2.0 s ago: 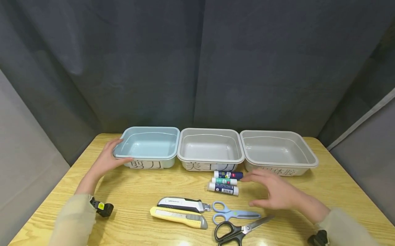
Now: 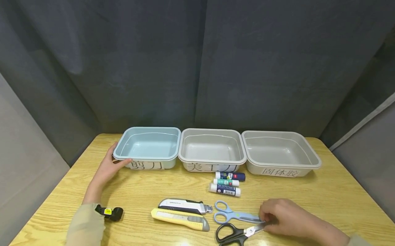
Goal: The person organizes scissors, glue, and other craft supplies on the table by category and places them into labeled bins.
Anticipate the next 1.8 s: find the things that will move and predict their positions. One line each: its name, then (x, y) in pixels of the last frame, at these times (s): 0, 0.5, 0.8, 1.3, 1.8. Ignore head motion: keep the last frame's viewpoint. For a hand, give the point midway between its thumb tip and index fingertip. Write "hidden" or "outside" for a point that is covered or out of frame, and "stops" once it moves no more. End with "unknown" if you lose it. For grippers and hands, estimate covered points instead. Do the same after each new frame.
black-handled scissors: (244, 233) (242, 228) (242, 225) (238, 219) (221, 198)
right hand: (266, 222) (265, 220) (264, 219) (262, 213) (245, 192)

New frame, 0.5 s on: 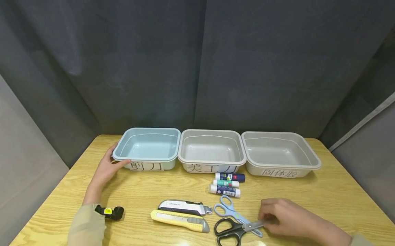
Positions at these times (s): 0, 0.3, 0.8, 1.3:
black-handled scissors: (242, 229) (242, 226) (238, 220) (221, 199)
right hand: (265, 221) (264, 220) (262, 214) (245, 193)

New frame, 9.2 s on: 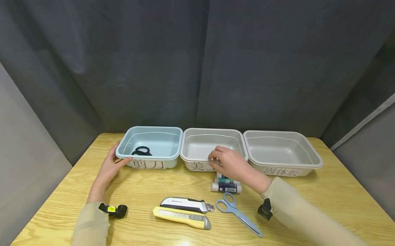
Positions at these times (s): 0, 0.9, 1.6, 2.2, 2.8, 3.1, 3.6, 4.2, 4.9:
light blue scissors: (236, 212) (236, 212) (236, 212) (236, 212) (236, 213) (234, 210) (227, 203) (208, 189) (190, 172)
right hand: (215, 161) (233, 178) (248, 206) (248, 216) (249, 215) (247, 213) (240, 204) (221, 191) (204, 174)

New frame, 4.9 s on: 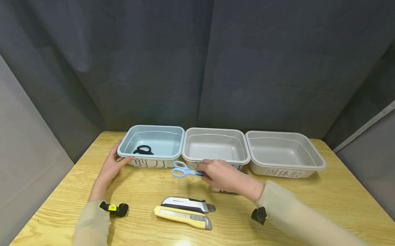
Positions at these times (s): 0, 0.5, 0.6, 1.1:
light blue scissors: (192, 172) (183, 160) (182, 158) (172, 153)
right hand: (206, 174) (198, 161) (196, 159) (189, 153)

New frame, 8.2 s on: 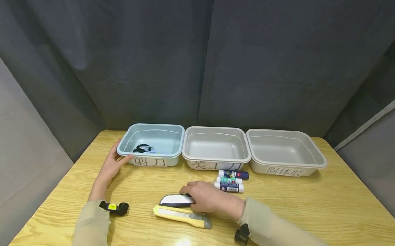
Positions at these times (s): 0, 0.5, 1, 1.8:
white and black utility knife: (186, 201) (186, 199) (187, 189) (188, 172)
right hand: (193, 197) (192, 196) (193, 186) (195, 169)

